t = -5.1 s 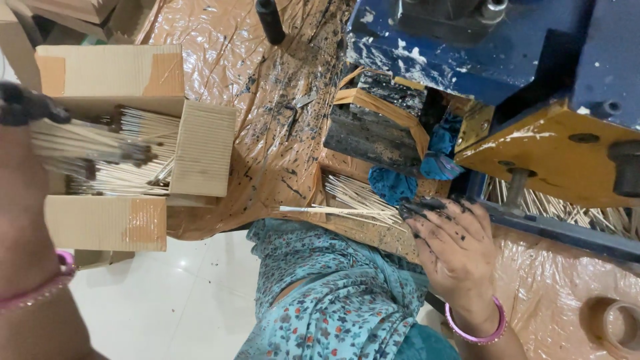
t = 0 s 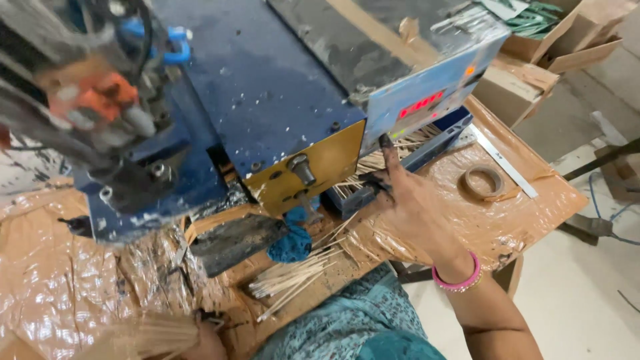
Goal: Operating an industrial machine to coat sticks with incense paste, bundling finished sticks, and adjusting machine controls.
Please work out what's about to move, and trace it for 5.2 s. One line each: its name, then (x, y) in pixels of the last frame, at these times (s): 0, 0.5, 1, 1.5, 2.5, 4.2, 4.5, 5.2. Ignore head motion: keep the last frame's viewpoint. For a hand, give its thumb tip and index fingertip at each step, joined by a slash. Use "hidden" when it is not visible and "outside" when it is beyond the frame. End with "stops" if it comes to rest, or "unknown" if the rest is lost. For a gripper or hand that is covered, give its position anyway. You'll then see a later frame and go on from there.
bundle of wooden-handled brushes: hidden (164, 349) (161, 349) (243, 308) (307, 288) hidden hidden (279, 293)
black squeeze bottle: hidden (94, 233) (94, 233) (94, 233) (106, 185) (78, 112) stops
right hand: (380, 194)/(386, 145) (354, 237)/(339, 217) (425, 205)/(422, 182) (229, 333)/(217, 314) (300, 290)/(300, 293) unknown

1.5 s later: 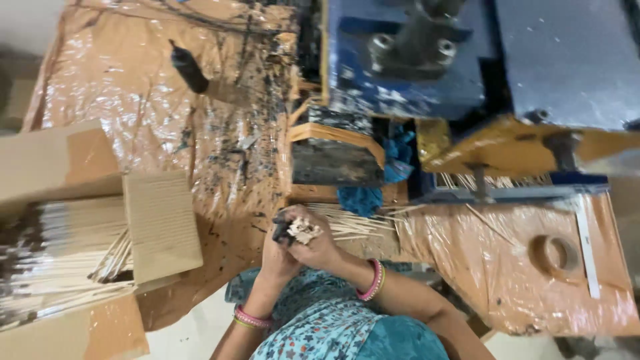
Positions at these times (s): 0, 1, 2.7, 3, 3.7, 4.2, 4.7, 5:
bundle of wooden-handled brushes: (300, 230) (336, 244) hidden hidden (324, 235) (313, 238) (300, 226) (284, 232)
black squeeze bottle: (188, 68) (232, 33) outside outside outside (216, 77) (199, 106) (203, 104)
left hand: (285, 233)/(286, 215) (238, 40)/(220, 28) outside outside outside (220, 81)/(206, 72) (201, 110)/(181, 102) (207, 109)/(192, 104)
right hand: (283, 244)/(285, 222) (328, 240)/(326, 243) unknown

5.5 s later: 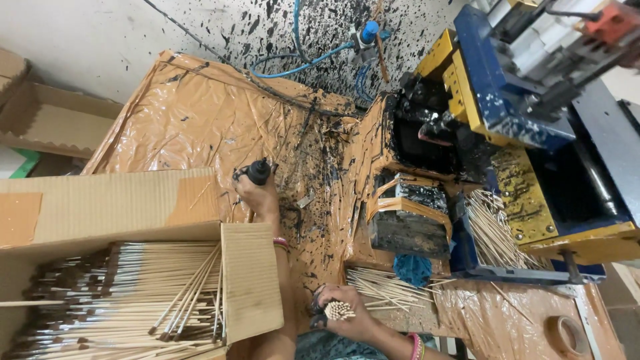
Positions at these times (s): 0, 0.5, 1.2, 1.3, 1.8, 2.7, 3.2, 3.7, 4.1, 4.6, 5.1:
bundle of wooden-handled brushes: (336, 309) (340, 309) (346, 322) (344, 322) (343, 321) (336, 330) (341, 321) (329, 341) outside (358, 356) (218, 272)
left hand: (272, 167)/(254, 172) (274, 171)/(235, 178) (279, 185)/(235, 187) (282, 187)/(237, 188) (287, 200)/(250, 195) (262, 183)/(239, 175) (257, 193)/(222, 192) (297, 220)/(266, 204) (303, 255)/(307, 240) (302, 292)/(305, 279) (290, 300)/(283, 289)
right hand: (313, 322)/(321, 306) (324, 327)/(319, 314) (327, 336)/(319, 327) (326, 335)/(318, 328) (323, 334)/(317, 328) (322, 343)/(316, 332) (323, 349)/(308, 343) outside outside outside (249, 293)/(241, 298)

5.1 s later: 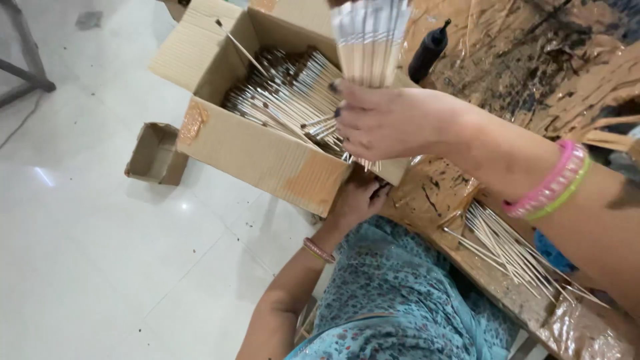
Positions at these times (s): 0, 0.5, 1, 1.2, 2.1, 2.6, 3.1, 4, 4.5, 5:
bundle of wooden-handled brushes: (368, 65) (297, 107) (320, 105) (320, 105) hidden hidden hidden hidden hidden hidden
blue cloth rag: (551, 251) (551, 251) (551, 251) (551, 251) (530, 241) (599, 285) (557, 324) outside (584, 130) (622, 163)
left hand: (386, 189)/(385, 177) (384, 199)/(378, 197) (387, 204)/(385, 199) (416, 226)/(410, 221) (499, 257)/(508, 243) (505, 262)/(514, 229) (509, 289)/(513, 277) outside (583, 151)/(603, 115) outside
right hand: (371, 126)/(364, 125) (336, 136)/(335, 126) (358, 198)/(335, 189) (402, 309)/(397, 293) (560, 239)/(582, 230) (564, 307)/(590, 291) outside/(520, 359) outside outside outside

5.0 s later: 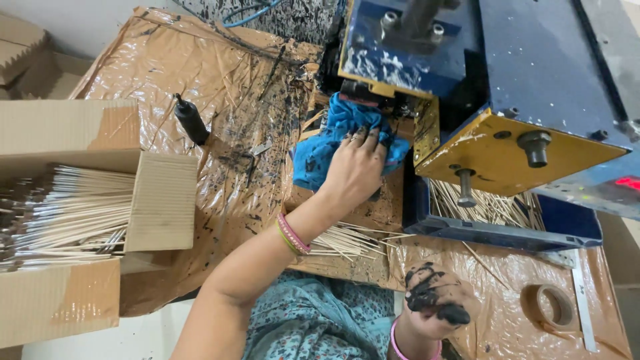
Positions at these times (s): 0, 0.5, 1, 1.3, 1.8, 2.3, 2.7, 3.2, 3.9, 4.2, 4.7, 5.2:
blue cloth rag: (345, 140) (271, 128) (342, 120) (298, 135) (426, 327) (411, 333) (379, 245) (405, 233) (382, 245) (400, 229) (394, 217) (389, 206)
left hand: (377, 157)/(371, 142) (292, 130)/(283, 126) (355, 152)/(350, 140) (291, 134)/(286, 132) (401, 331)/(404, 316) (403, 338)/(405, 328) (368, 250)/(375, 234) (386, 268)/(382, 223) (378, 264)/(373, 231) (375, 269)/(371, 224) (277, 226)/(272, 210) (281, 233)/(281, 223)
right hand: (458, 320)/(434, 304) (473, 316)/(465, 300) (478, 313)/(471, 299) (506, 356)/(501, 329) unknown

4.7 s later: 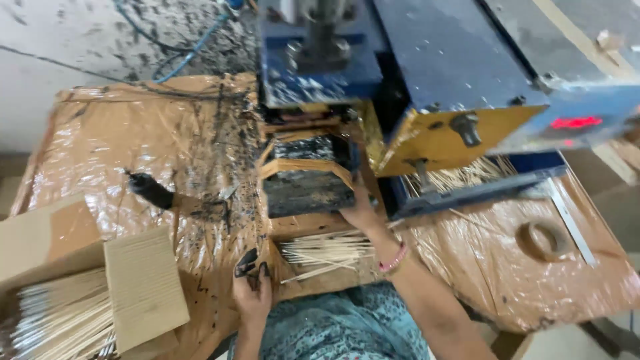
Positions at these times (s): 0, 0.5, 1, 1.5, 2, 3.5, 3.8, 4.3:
single wooden stick: (476, 222) (476, 222) (476, 222) (476, 222) (476, 222) (476, 222) (470, 235) (412, 242)
single wooden stick: hidden hidden hidden hidden hidden (431, 267) (477, 244) (420, 249)
left hand: (262, 268)/(252, 254) (270, 271)/(266, 262) (276, 269)/(273, 260) (264, 272)/(267, 266) (276, 269)/(273, 260) (427, 227)/(437, 220) (431, 213)/(431, 211) (375, 301)/(373, 295)
right hand: (335, 196)/(343, 178) (440, 182)/(439, 172) (404, 172)/(402, 163) (439, 156)/(434, 153) (455, 164)/(453, 160) (468, 269)/(453, 256) (510, 258)/(499, 241) (459, 255)/(446, 244)

